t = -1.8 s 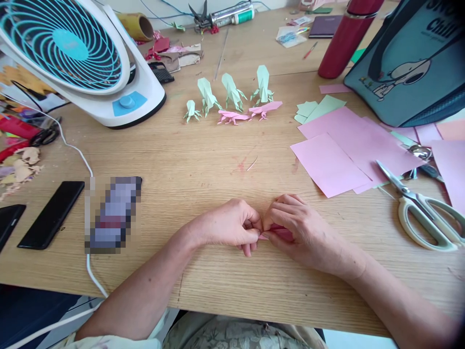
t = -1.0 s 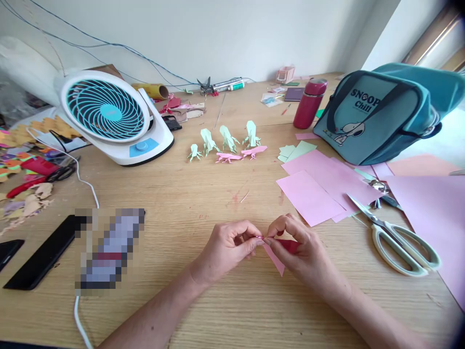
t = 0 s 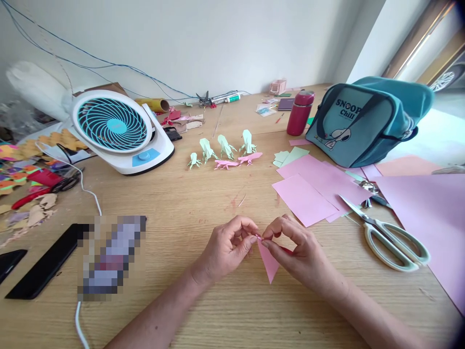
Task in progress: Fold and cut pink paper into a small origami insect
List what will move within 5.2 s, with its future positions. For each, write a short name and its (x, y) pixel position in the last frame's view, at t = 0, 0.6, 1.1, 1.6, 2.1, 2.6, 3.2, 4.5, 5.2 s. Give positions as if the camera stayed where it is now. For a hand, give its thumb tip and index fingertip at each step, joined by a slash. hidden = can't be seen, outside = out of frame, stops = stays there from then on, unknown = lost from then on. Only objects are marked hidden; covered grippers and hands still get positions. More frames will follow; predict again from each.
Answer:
small folded pink paper: (270, 259) (260, 261) (266, 260) (267, 259) (268, 263) (271, 265) (265, 249) (272, 256) (271, 255)
left hand: (257, 237)/(257, 237) (258, 237)/(259, 244) (264, 240)/(261, 244) (266, 241)/(260, 248) (266, 247)/(260, 251) (263, 245)/(259, 253) (251, 230)/(247, 241) (259, 239)/(254, 247) (260, 241)/(256, 249)
right hand: (267, 239)/(267, 244) (262, 242)/(265, 245) (265, 239)/(266, 245) (267, 239)/(268, 246) (265, 242)/(269, 247) (264, 241)/(268, 248) (260, 242)/(261, 244) (264, 240)/(268, 249) (262, 244)/(273, 254)

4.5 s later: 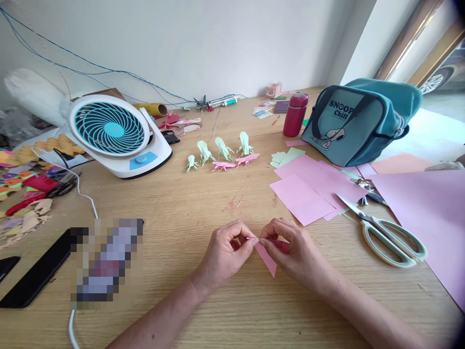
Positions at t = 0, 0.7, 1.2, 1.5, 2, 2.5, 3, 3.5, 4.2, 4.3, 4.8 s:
small folded pink paper: (270, 255) (269, 255) (268, 247) (261, 235) (263, 235) (261, 235) (260, 238) (263, 242) (256, 235) stops
left hand: (257, 238)/(252, 247) (258, 241)/(254, 249) (258, 239)/(253, 250) (253, 231)/(250, 240) (256, 238)/(254, 249) (256, 235)/(253, 249) (256, 235)/(257, 245) (256, 238)/(258, 250) (249, 234)/(253, 226) (251, 234)/(253, 232) (250, 232)/(248, 242)

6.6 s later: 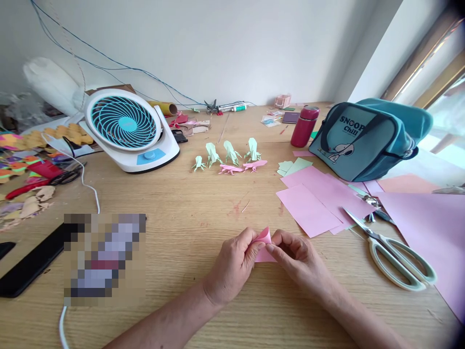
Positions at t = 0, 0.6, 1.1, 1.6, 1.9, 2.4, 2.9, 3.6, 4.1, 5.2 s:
small folded pink paper: (264, 245) (267, 249) (269, 251) (268, 250) (272, 257) (273, 258) (274, 261) (273, 263) (264, 246) (267, 251)
left hand: (264, 241)/(267, 242) (265, 245)/(255, 259) (269, 248)/(257, 261) (270, 249)/(258, 262) (272, 254)/(262, 267) (272, 255)/(260, 268) (274, 252)/(257, 266) (272, 255)/(252, 265) (265, 242)/(253, 256) (275, 250)/(264, 257)
right hand: (266, 244)/(270, 255) (266, 246)/(270, 250) (267, 245)/(270, 251) (268, 244)/(269, 251) (269, 246)/(272, 251) (268, 249)/(275, 254) (266, 250)/(275, 252) (271, 243)/(279, 254) (263, 249)/(267, 255) (260, 252)/(274, 267)

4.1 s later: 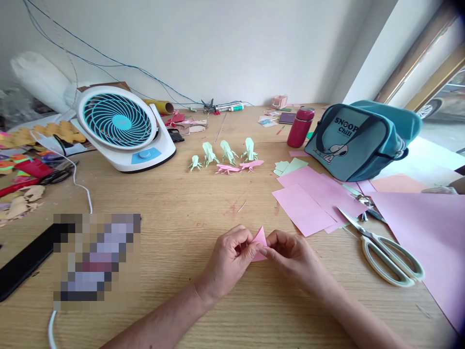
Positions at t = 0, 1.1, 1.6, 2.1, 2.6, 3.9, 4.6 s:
small folded pink paper: (259, 245) (263, 251) (260, 255) (257, 260) (259, 251) (262, 245) (259, 245)
left hand: (260, 242)/(248, 255) (270, 250)/(259, 256) (267, 249)/(256, 258) (262, 244)/(254, 253) (253, 228)/(252, 241) (254, 230)/(248, 241) (254, 230)/(244, 240)
right hand: (258, 249)/(263, 255) (255, 251)/(269, 266) (258, 257)/(273, 270) (256, 257)/(272, 271) (258, 251)/(274, 263) (273, 232)/(279, 251) (262, 247)/(274, 254)

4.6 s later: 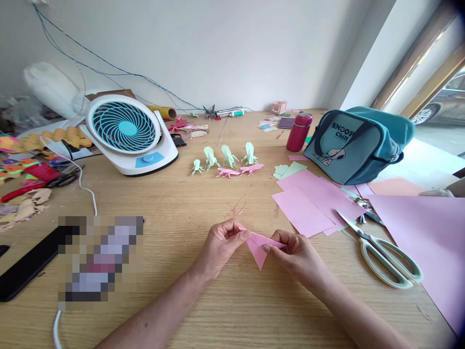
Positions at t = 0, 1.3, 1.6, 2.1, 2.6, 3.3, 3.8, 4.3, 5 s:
small folded pink paper: (259, 246) (264, 270) (258, 255) (256, 250) (254, 247) (252, 246) (254, 236) (252, 246) (255, 250)
left hand: (253, 231)/(244, 241) (261, 242)/(254, 255) (252, 229)/(241, 244) (247, 224)/(239, 239) (243, 223)/(236, 237) (240, 219)/(236, 233) (237, 218)/(238, 223) (251, 240)/(247, 247) (253, 259)/(253, 259)
right hand: (262, 248)/(274, 256) (257, 254)/(270, 265) (259, 255)/(281, 263) (260, 256)/(278, 264) (263, 245)/(280, 263) (265, 240)/(271, 262) (267, 236)/(267, 256) (266, 244)/(263, 250) (271, 242)/(263, 246)

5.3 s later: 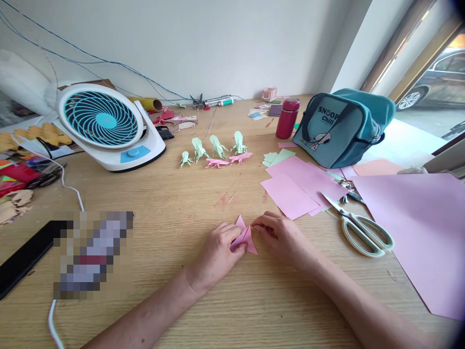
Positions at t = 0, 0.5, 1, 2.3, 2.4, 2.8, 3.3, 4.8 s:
small folded pink paper: (245, 236) (245, 237) (248, 247) (252, 253) (252, 253) (244, 246) (232, 250) (238, 233)
left hand: (240, 243)/(238, 251) (243, 249)/(254, 249) (227, 264)/(256, 246) (246, 252)/(254, 245) (247, 257)/(254, 239) (256, 263)/(240, 230) (249, 203)/(249, 204) (251, 288)/(254, 234)
right hand: (259, 227)/(251, 232) (261, 226)/(253, 231) (262, 227)/(253, 231) (261, 226)/(253, 232) (261, 227)/(252, 231) (249, 241)/(241, 246) (248, 247)/(243, 256) (258, 256)/(245, 225)

